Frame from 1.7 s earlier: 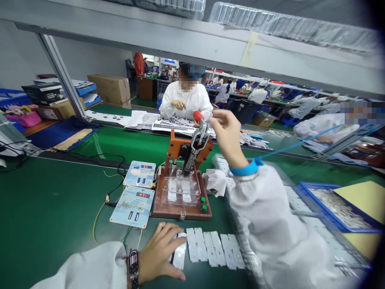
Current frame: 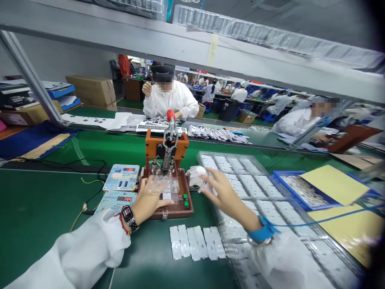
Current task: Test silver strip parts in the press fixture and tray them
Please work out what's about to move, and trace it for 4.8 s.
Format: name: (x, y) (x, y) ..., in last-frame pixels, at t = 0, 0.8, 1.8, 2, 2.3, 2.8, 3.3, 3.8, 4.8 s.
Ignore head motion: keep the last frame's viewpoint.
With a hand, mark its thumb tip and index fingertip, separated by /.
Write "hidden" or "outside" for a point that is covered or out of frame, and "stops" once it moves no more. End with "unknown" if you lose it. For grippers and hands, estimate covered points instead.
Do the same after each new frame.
red-handled press lever: (171, 116) (171, 116) (171, 116) (171, 116) (171, 116) (171, 116) (171, 116) (171, 116) (165, 156)
pair of silver strips: (203, 180) hidden (237, 166) (237, 165) (237, 165) hidden hidden hidden hidden
left hand: (172, 201)/(170, 183) (171, 200)/(171, 186) (166, 199)/(172, 187) (165, 199)/(169, 185) (163, 202)/(166, 181) (157, 202)/(160, 184) (152, 198)/(159, 187) (154, 198)/(162, 185) (114, 222)/(129, 189)

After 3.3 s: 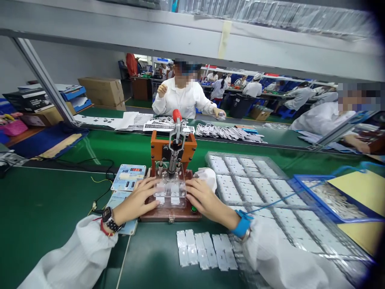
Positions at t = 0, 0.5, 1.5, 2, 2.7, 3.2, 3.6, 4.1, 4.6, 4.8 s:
red-handled press lever: (177, 116) (177, 116) (169, 162) (175, 176) stops
left hand: (158, 200)/(165, 190) (160, 200)/(168, 188) (121, 222)/(136, 190) (124, 225)/(132, 189) (121, 223)/(129, 190) (188, 277)/(191, 243) (193, 268)/(192, 233) (193, 270)/(193, 236) (195, 267)/(193, 235) (194, 253)/(192, 235)
right hand: (189, 196)/(181, 190) (173, 203)/(168, 193) (168, 182)/(151, 180) (222, 157)/(212, 148) (247, 168)/(248, 168) (253, 172)/(248, 168) stops

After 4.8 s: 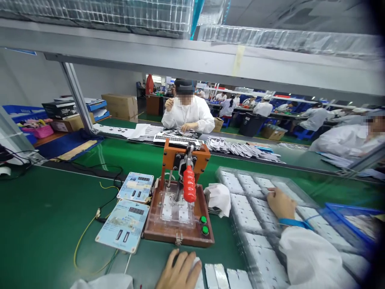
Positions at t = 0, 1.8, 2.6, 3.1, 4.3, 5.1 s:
red-handled press lever: (189, 184) (189, 184) (187, 188) (190, 125) stops
pair of silver strips: (176, 209) (176, 209) (176, 209) (176, 209) (181, 209) (280, 193)
pair of silver strips: (196, 275) (196, 275) (196, 275) (196, 275) (161, 232) (178, 209)
left hand: outside/(201, 265) (205, 282)/(201, 268) outside/(204, 263) outside/(204, 264) (167, 251)/(170, 219) (188, 221)/(189, 205)
right hand: (272, 194)/(268, 191) (272, 192)/(267, 191) (183, 205)/(176, 186) (231, 156)/(222, 160) (174, 214)/(172, 199) (274, 190)/(280, 188)

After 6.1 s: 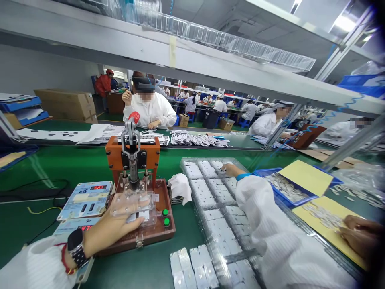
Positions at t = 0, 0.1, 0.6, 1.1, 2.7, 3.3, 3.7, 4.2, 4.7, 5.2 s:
red-handled press lever: (134, 118) (134, 118) (134, 118) (134, 118) (137, 119) (139, 120) (141, 119) (142, 119) (111, 179) (127, 188)
left hand: (142, 217)/(151, 201) (142, 216)/(152, 201) (142, 217)/(149, 202) (142, 217)/(150, 201) (129, 219)/(139, 199) (128, 220)/(138, 200) (126, 219)/(137, 201) (120, 218)/(132, 197) (78, 265)/(96, 207) (82, 261)/(103, 211)
right hand: (220, 169)/(222, 168) (220, 171)/(221, 169) (220, 170)/(222, 168) (221, 172)/(224, 170) (128, 103)/(128, 111) (126, 115)/(129, 106) (126, 112)/(132, 103) (129, 108)/(132, 100) (118, 190)/(80, 193) (127, 207)/(85, 203)

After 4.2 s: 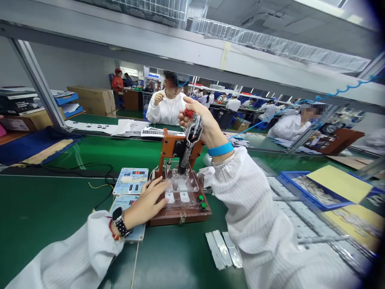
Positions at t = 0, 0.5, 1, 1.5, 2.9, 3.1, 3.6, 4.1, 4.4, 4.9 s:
red-handled press lever: (189, 114) (193, 158) (200, 166) stops
pair of silver strips: (218, 249) (218, 249) (218, 249) (218, 249) (216, 237) (207, 244) (169, 259) (168, 265) stops
pair of silver strips: (233, 250) (233, 250) (233, 250) (233, 250) hidden (229, 254) (187, 262) stops
left hand: (166, 198)/(172, 183) (135, 230)/(140, 188) (136, 228)/(146, 192) (130, 223)/(138, 186) outside/(254, 255) outside/(241, 264) outside/(198, 271) (170, 284)/(180, 246) (168, 287)/(176, 240) (170, 283)/(176, 243)
right hand: (183, 104)/(182, 97) (194, 168)/(180, 164) (195, 182)/(180, 173) (198, 185)/(184, 181) (208, 188)/(201, 171) (207, 187)/(200, 172) (204, 184)/(199, 177) (204, 185)/(196, 182) (202, 184)/(195, 183) (201, 185)/(196, 182)

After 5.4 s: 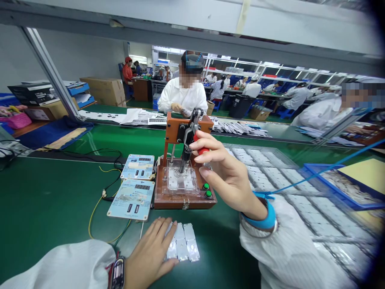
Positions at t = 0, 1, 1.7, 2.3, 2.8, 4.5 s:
red-handled press lever: (202, 146) (210, 77) (195, 92) stops
pair of silver strips: (180, 180) (180, 180) (180, 178) (179, 183) (182, 183) (275, 153)
pair of silver strips: (170, 242) (170, 242) (171, 240) (169, 215) (164, 181) hidden
left hand: (174, 259)/(179, 226) (179, 260)/(179, 227) (177, 261)/(181, 233) (178, 234)/(178, 207) (171, 186)/(170, 170) unknown
right hand: (202, 170)/(195, 166) (202, 45)/(203, 46) (186, 185)/(181, 183) (170, 190)/(166, 181) (174, 189)/(170, 176) (270, 150)/(276, 152)

